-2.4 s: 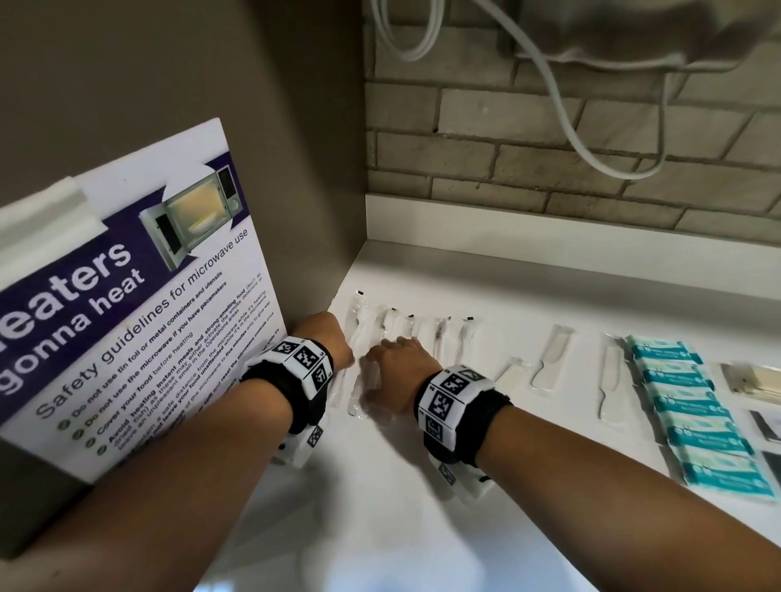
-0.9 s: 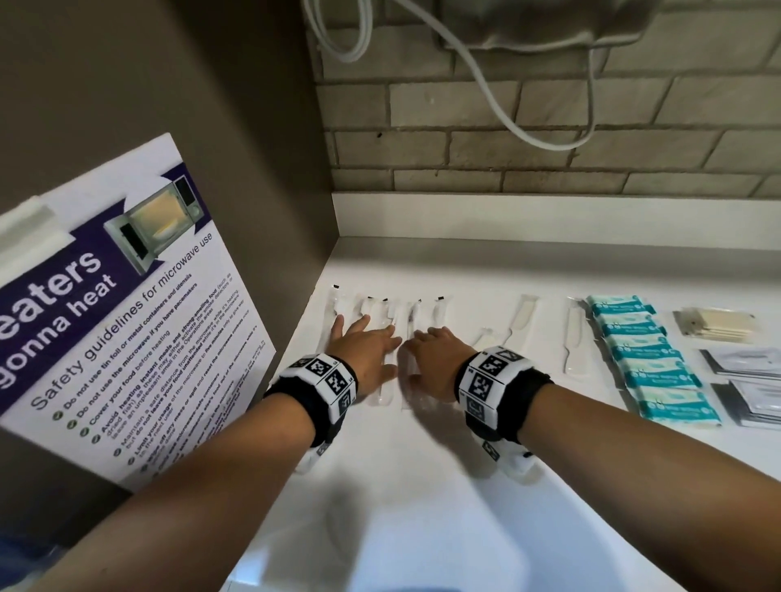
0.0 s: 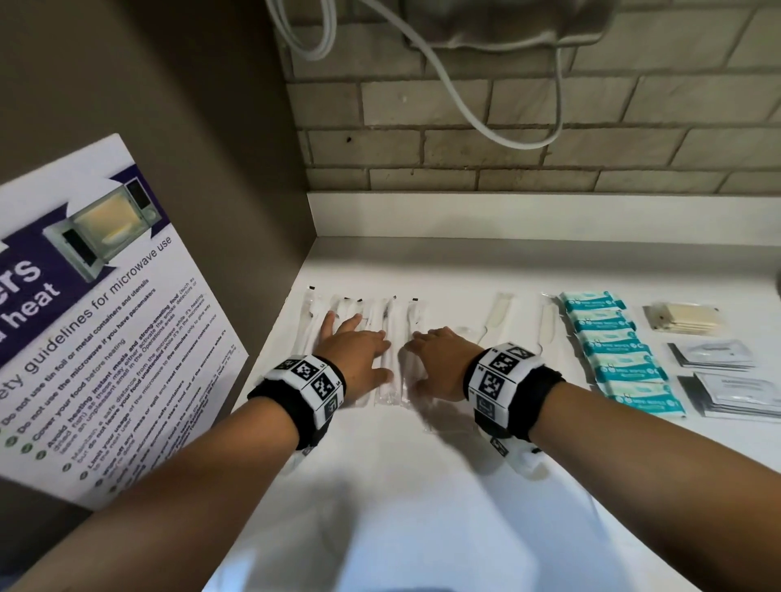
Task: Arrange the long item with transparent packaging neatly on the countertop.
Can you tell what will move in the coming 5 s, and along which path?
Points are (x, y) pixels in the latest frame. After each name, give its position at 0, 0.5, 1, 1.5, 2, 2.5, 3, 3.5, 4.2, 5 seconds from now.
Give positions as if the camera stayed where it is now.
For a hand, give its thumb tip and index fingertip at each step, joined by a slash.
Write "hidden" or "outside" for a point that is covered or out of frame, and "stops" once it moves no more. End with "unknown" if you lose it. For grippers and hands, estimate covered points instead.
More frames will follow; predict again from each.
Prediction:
wrapped white toothbrush: (336, 317) (337, 318) (347, 338) stops
wrapped white toothbrush: (410, 336) (408, 338) (430, 334) stops
wrapped white comb: (464, 334) (464, 334) hidden hidden hidden (460, 306) (455, 343) (457, 326) (453, 335) (448, 345)
wrapped white comb: (494, 321) (494, 321) (494, 321) (494, 321) (494, 321) (494, 321) (491, 332) (500, 346) (504, 389) (488, 355)
wrapped white comb: hidden hidden (454, 426) (467, 424) (502, 377) (525, 327) (523, 307) (530, 329) (530, 338) (530, 349)
wrapped white comb: hidden hidden hidden hidden (615, 482) (615, 482) (615, 482) (615, 482) (597, 440) (562, 370)
left hand: (397, 369)/(392, 338) (395, 370)/(390, 340) (398, 357)/(390, 329) (468, 359)/(455, 351) (476, 339)/(462, 317) (477, 287)/(470, 277) (472, 309)/(458, 285) (466, 375)/(456, 362) (551, 371)/(549, 355) (554, 414)/(532, 392)
right hand: (409, 388)/(410, 351) (409, 389)/(405, 354) (415, 373)/(411, 338) (482, 436)/(486, 419) (525, 360)/(513, 357) (538, 316)/(523, 330) (498, 340)/(481, 328) (509, 385)/(489, 367) (604, 452)/(579, 430) (561, 386)/(550, 373)

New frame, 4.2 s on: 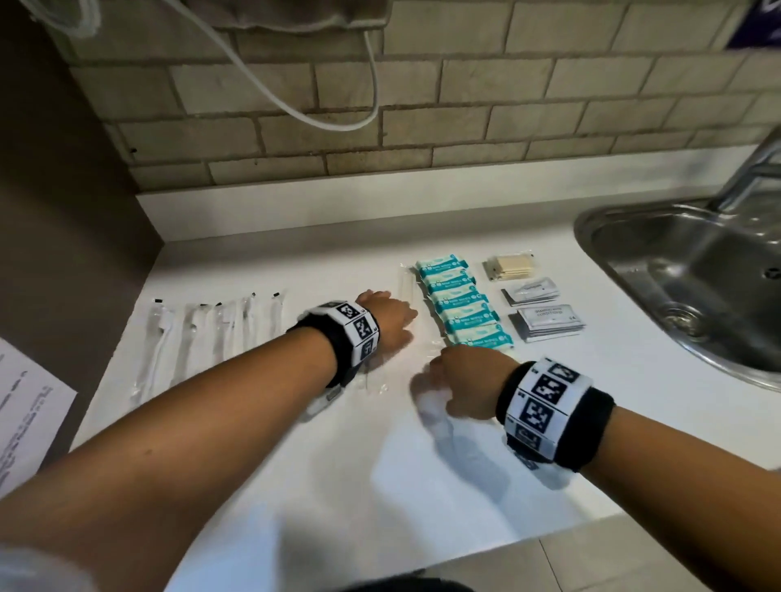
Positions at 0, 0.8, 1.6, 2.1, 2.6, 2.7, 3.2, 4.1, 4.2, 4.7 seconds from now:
wrapped white comb: (377, 360) (355, 331) (369, 352) (369, 352) (369, 353) (369, 353) (374, 361) (377, 345) (378, 344) (355, 350)
wrapped white comb: (388, 308) (389, 318) (401, 338) (402, 338) (402, 338) (402, 338) (403, 337) (401, 333) (400, 333) (381, 337)
wrapped white comb: (442, 385) (414, 331) (422, 329) (420, 328) (419, 329) (420, 329) (421, 326) (413, 305) (412, 304) (397, 306)
left hand: (410, 334)/(411, 320) (414, 372)/(397, 357) (422, 359)/(405, 324) (421, 359)/(404, 324) (420, 360)/(404, 326) (420, 360)/(404, 327) (403, 349)/(390, 324) (401, 374)/(383, 336) (400, 369)/(385, 331) (363, 370)/(357, 343)
right hand: (450, 393)/(433, 380) (418, 345)/(411, 336) (429, 359)/(422, 329) (422, 363)/(419, 332) (423, 363)/(420, 334) (422, 364)/(420, 335) (417, 360)/(410, 330) (407, 372)/(402, 352) (407, 371)/(397, 342) (384, 375)/(375, 345)

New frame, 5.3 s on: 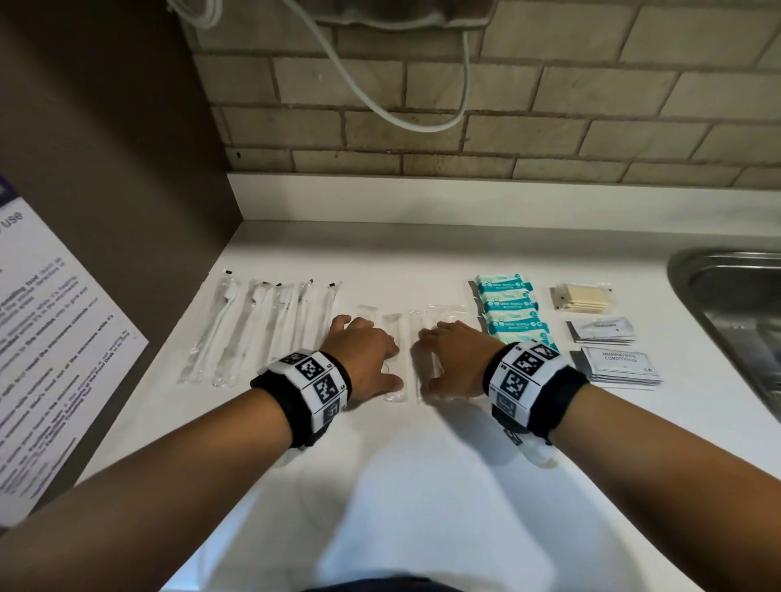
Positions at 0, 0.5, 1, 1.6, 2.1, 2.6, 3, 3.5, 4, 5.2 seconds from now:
wrapped white toothbrush: (210, 328) (210, 328) (210, 328) (210, 328) (210, 328) (210, 328) (210, 328) (210, 328) (210, 328) (205, 305)
wrapped white toothbrush: (240, 333) (240, 333) (240, 333) (240, 333) (240, 333) (240, 333) (240, 333) (241, 299) (240, 300) (242, 310)
wrapped white toothbrush: (272, 332) (272, 332) (272, 332) (272, 332) (272, 332) (272, 332) (267, 318) (262, 315) (261, 315) (261, 339)
wrapped white toothbrush: (300, 322) (300, 322) (300, 322) (300, 322) (300, 322) (300, 322) (289, 330) (286, 339) (280, 341) (260, 332)
wrapped white toothbrush: (326, 315) (326, 315) (326, 315) (326, 315) (326, 315) (326, 315) (312, 330) (312, 331) (305, 335) (282, 302)
wrapped white comb: (365, 316) (365, 314) (364, 344) (368, 350) (368, 350) (349, 332) stops
wrapped white comb: (393, 355) (396, 354) (385, 349) (379, 349) (375, 350) (370, 346) (342, 340) (306, 332) stops
wrapped white comb: (425, 336) (425, 330) (415, 316) (412, 316) (409, 316) (395, 322) (382, 327) (365, 334) stops
left hand: (406, 381)/(396, 353) (403, 375)/(391, 355) (372, 373)/(373, 341) (384, 375)/(378, 343) (383, 375)/(377, 346) (367, 346)/(367, 324) (304, 359)/(305, 316) (305, 372)/(308, 329) (299, 367)/(301, 327) (255, 343)/(265, 313)
right hand: (420, 391)/(418, 355) (416, 388)/(414, 346) (389, 391)/(390, 371) (390, 390)/(390, 369) (388, 392)/(392, 360) (383, 382)/(387, 344) (304, 367)/(316, 316) (315, 378)/(330, 337) (312, 381)/(335, 349) (272, 371)/(284, 340)

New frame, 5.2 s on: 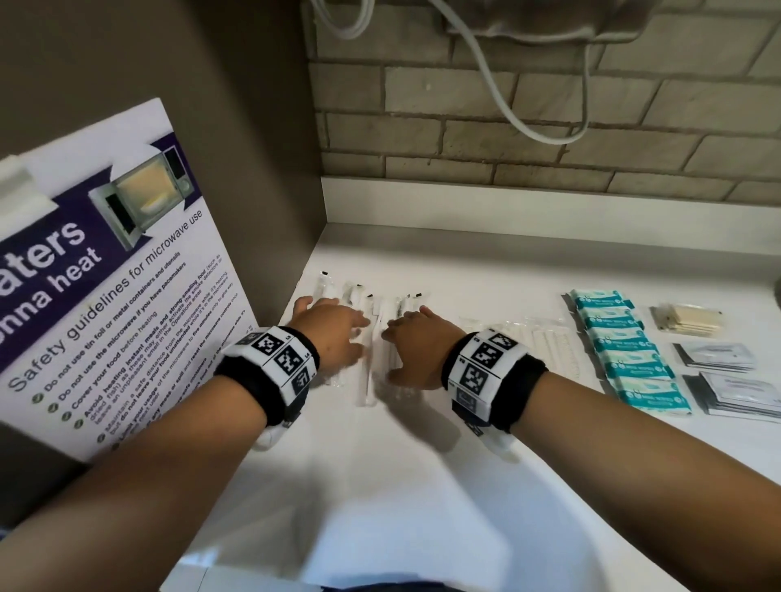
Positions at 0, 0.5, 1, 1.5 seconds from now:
wrapped white toothbrush: (315, 305) (312, 316) (312, 327) (313, 327)
wrapped white toothbrush: (345, 311) (339, 333) (335, 344) (336, 345)
wrapped white toothbrush: (366, 342) (364, 308) (366, 316) (367, 317)
wrapped white toothbrush: (393, 336) (399, 321) stops
left hand: (366, 345)/(370, 316) (308, 342)/(310, 334) (304, 351)/(306, 346) (306, 348)/(311, 336)
right hand: (385, 374)/(389, 344) (339, 369)/(346, 335) (334, 385)/(343, 354) (336, 385)/(344, 356)

